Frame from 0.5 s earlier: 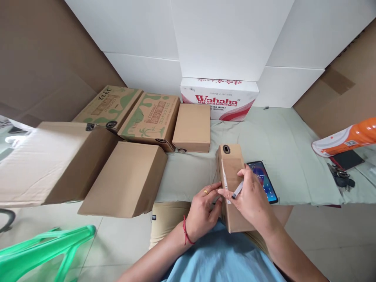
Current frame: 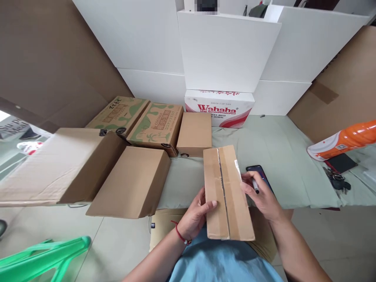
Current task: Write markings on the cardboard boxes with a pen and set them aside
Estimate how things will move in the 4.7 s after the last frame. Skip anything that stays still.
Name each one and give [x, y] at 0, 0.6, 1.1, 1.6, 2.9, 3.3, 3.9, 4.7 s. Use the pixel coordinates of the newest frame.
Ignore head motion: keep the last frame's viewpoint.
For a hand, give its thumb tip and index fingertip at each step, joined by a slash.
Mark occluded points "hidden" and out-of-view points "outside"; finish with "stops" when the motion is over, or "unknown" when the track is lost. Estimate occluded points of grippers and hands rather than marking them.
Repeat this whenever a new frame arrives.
narrow taped cardboard box: [227, 193] [220, 190] [228, 191] [232, 190] [254, 190] [253, 190] [216, 176] [216, 196]
pen with clear barrel and black grip: [255, 185] [287, 177] [291, 176] stops
left hand: [216, 201]/[217, 186] [214, 194]/[206, 181] [227, 199]/[215, 178] [220, 214]/[220, 192] [242, 225]/[249, 200] [225, 212]/[233, 194] [212, 216]/[203, 185] [186, 212]/[190, 191]
right hand: [246, 180]/[249, 178] [292, 183]/[291, 171] [239, 194]/[235, 183] [248, 196]/[248, 174] [263, 198]/[249, 185] unknown

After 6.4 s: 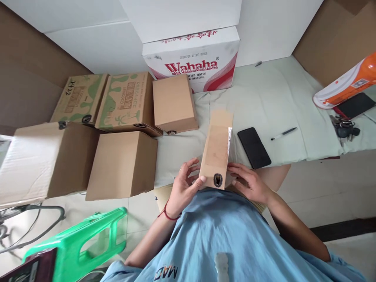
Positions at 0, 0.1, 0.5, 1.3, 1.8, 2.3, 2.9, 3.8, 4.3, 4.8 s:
narrow taped cardboard box: [217, 150] [218, 150] [219, 149] [221, 130] stops
pen with clear barrel and black grip: [284, 134] [284, 134] [285, 134] [266, 149] [256, 157] [255, 157] [254, 157] [259, 157] [263, 162] [265, 164]
left hand: [205, 178]/[200, 161] [202, 178]/[197, 158] [217, 186]/[215, 162] [235, 168]/[224, 145] stops
right hand: [235, 180]/[227, 170] [248, 165]/[241, 158] [290, 141]/[284, 132] [257, 153]/[254, 148] [238, 156]/[237, 157] [237, 158]/[237, 160] [237, 156]/[236, 157] [241, 154]/[241, 156] [245, 159]/[245, 162] [247, 157]/[245, 155]

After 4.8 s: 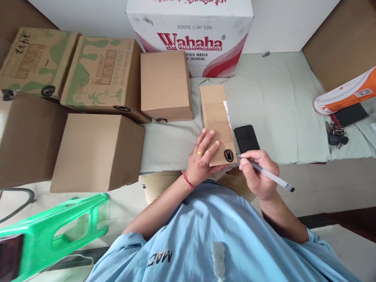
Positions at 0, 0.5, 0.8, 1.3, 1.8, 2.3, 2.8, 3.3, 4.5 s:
narrow taped cardboard box: [218, 126] [217, 126] [217, 125] [217, 126] [216, 126] [212, 115] [213, 124] [202, 137] [303, 80]
pen with clear barrel and black grip: [266, 172] [275, 145] [272, 139] stops
black smartphone: [247, 143] [247, 143] [250, 144] [247, 145] [257, 149] [250, 159] [247, 151] stops
left hand: [228, 167]/[220, 143] [229, 167]/[220, 142] [228, 165]/[220, 143] [228, 166]/[219, 143] [228, 165]/[219, 143] [227, 165]/[220, 145] [222, 166]/[217, 143] [190, 151]/[182, 140] [196, 149]/[192, 145]
right hand: [244, 159]/[242, 156] [280, 143]/[276, 132] [246, 156]/[259, 145] [238, 160]/[256, 148] [239, 168]/[261, 149] [228, 178]/[254, 151] [239, 164]/[255, 149] [222, 165]/[212, 147] [296, 110]/[310, 99]

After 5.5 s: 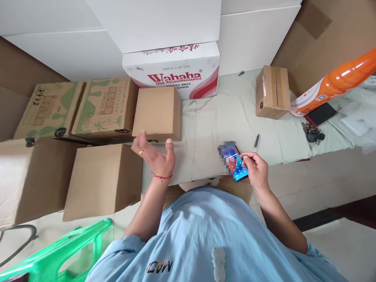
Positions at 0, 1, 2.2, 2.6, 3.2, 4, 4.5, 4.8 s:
plain cardboard box with torn corner: [157, 114] [176, 135] [217, 161] [220, 157] [182, 152] [187, 149] [179, 166] [174, 163]
left hand: [169, 138]/[142, 129] [166, 179]/[160, 159] [207, 196]/[206, 171] [194, 188]/[195, 168] [181, 182]/[180, 173] [172, 171]/[172, 157] unknown
right hand: [244, 156]/[241, 157] [208, 151]/[203, 143] unknown

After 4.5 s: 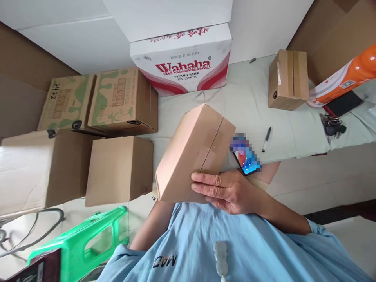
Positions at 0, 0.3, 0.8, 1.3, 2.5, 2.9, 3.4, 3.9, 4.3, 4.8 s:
plain cardboard box with torn corner: [194, 155] [185, 153] [198, 128] [192, 145] [209, 125] [205, 117] [204, 118] [205, 117] [208, 120] [209, 121]
pen with clear barrel and black grip: [267, 139] [267, 139] [267, 139] [267, 139] [264, 139] [288, 135] [244, 145] [223, 148] [232, 145] [242, 149]
right hand: [208, 196]/[190, 186] [193, 194]/[169, 179] [207, 132]/[202, 109] [225, 147]/[219, 135] [263, 138]/[262, 131] [284, 133]/[280, 133] [225, 149]/[223, 147] [207, 148]/[205, 147] [214, 145]/[213, 144] [222, 148]/[221, 149]

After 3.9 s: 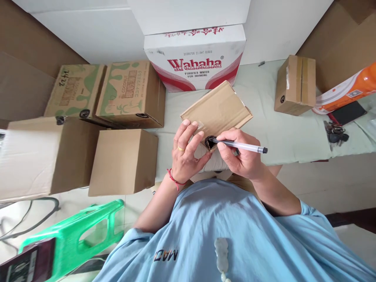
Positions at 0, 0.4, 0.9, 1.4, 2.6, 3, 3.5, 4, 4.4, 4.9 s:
plain cardboard box with torn corner: [217, 115] [219, 118] [221, 119] [220, 118] [225, 125] [224, 127] [225, 127] [215, 117] [217, 114] [221, 114]
pen with clear barrel and black grip: [239, 145] [244, 144] [253, 150] hidden hidden hidden hidden [270, 148] [279, 134] [279, 134]
left hand: [212, 151]/[202, 133] [215, 152]/[206, 136] [216, 154]/[205, 136] [214, 152]/[206, 135] [217, 160]/[214, 144] [217, 160]/[216, 147] [217, 160]/[220, 149] [219, 151]/[204, 133] [214, 148]/[187, 109] [212, 142]/[203, 102]
right hand: [219, 145]/[218, 144] [226, 143]/[225, 142] [233, 146]/[231, 147] [221, 153]/[218, 151] [241, 157]/[241, 162] [231, 159]/[232, 164] [236, 157]/[237, 163] [272, 148]/[267, 142] [254, 155]/[265, 145] [242, 164]/[253, 155]

